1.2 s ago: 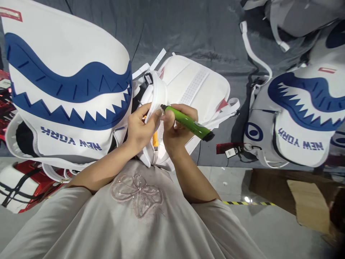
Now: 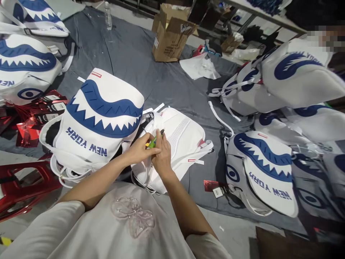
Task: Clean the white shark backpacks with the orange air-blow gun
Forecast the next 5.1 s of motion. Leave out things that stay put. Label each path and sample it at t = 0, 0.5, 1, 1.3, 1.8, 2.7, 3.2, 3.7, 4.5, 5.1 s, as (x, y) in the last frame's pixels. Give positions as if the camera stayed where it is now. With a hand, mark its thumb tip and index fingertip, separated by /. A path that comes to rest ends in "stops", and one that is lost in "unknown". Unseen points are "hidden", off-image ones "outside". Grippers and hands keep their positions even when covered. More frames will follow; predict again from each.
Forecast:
white shark backpack: (174, 146) (170, 145) (165, 143) (169, 143) (170, 143) (171, 142) (171, 142) (173, 142) (176, 141) (177, 140)
orange air-blow gun: (147, 145) (153, 152) (178, 158) (169, 161) (163, 162) (162, 163) (163, 164) (169, 163) (180, 161) (180, 160)
green lighter: (155, 141) (142, 125) (144, 124) (146, 125) stops
left hand: (160, 149)/(154, 145) (148, 129)/(145, 129) (151, 127)/(149, 125) (153, 127)/(151, 126) (155, 128)/(152, 127) (156, 128)/(152, 127) (156, 128)/(152, 127) (156, 128)/(151, 126) (155, 129)/(151, 124) (155, 129)/(152, 123)
right hand: (153, 146)/(159, 133) (150, 154)/(153, 144) (174, 155)/(171, 153) (161, 162)/(158, 163) (157, 162)/(157, 158) (156, 164)/(156, 158) (156, 165)/(156, 160) unknown

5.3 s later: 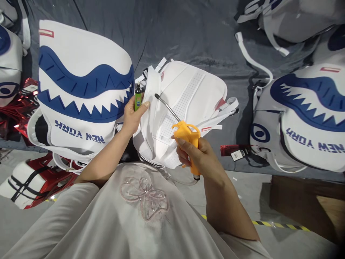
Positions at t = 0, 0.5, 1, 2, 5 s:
white shark backpack: (182, 110) (174, 112) (174, 112) (171, 111) (118, 153)
orange air-blow gun: (187, 137) (187, 149) (183, 150) (179, 148) (155, 240)
left hand: (149, 103)/(146, 95) (148, 104)/(147, 97) (149, 104)/(146, 97) (148, 105)/(146, 98) (41, 129)/(38, 113)
right hand: (179, 137)/(176, 145) (177, 150)/(175, 158) (173, 153)/(174, 159) (170, 152)/(172, 157) (146, 238)/(146, 219)

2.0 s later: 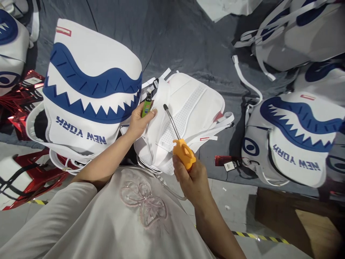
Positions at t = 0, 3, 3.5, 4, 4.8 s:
white shark backpack: (181, 119) (128, 154) (180, 143) (217, 143) (244, 141)
orange air-blow gun: (184, 155) (152, 248) (181, 235) (231, 199) (243, 167)
left hand: (157, 111)/(154, 104) (47, 123)/(46, 106) (188, 107)/(175, 85) (201, 112)/(203, 101) (199, 117)/(199, 99)
right hand: (175, 158)/(176, 162) (144, 245)/(143, 226) (184, 238)/(182, 221) (235, 201)/(215, 191) (247, 170)/(228, 169)

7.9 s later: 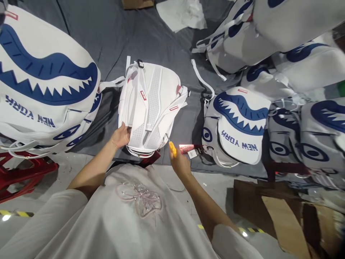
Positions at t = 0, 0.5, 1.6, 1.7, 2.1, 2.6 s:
orange air-blow gun: (172, 150) (168, 147) (171, 153) (175, 157) (157, 173) (155, 172)
left hand: (125, 121)/(135, 122) (126, 117)/(137, 121) (129, 130)/(135, 126) (129, 130)/(135, 124) (135, 133)/(138, 124) (144, 149)/(147, 133)
right hand: (167, 152)/(170, 149) (165, 148)/(168, 147) (170, 150)/(165, 155) (175, 157)/(170, 162) (157, 177)/(157, 177) (153, 173)/(155, 174)

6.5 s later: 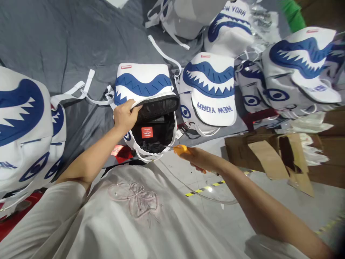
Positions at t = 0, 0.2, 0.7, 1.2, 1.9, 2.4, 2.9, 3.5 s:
white shark backpack: (147, 108) (147, 110) (144, 111) (145, 100) (157, 108) stops
orange air-blow gun: (182, 150) (184, 153) (207, 164) (162, 154) (185, 155) (200, 145) (187, 143) (171, 141)
left hand: (139, 105)/(136, 110) (139, 107)/(137, 111) (117, 122)/(118, 125) (140, 116)/(134, 108) (146, 110)/(133, 97) (130, 106)/(143, 116) (136, 109)/(142, 115) (138, 109)/(142, 113)
right hand: (182, 153)/(182, 154) (181, 155)/(183, 157) (198, 161)/(196, 163) (157, 144)/(156, 144) (180, 155)/(179, 157) (193, 146)/(190, 148) unknown

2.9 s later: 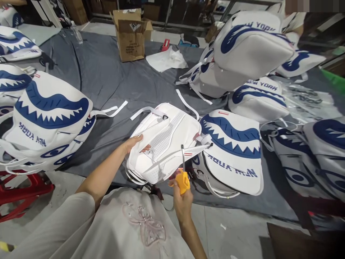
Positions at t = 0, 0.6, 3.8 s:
orange air-blow gun: (184, 188) (167, 177) hidden

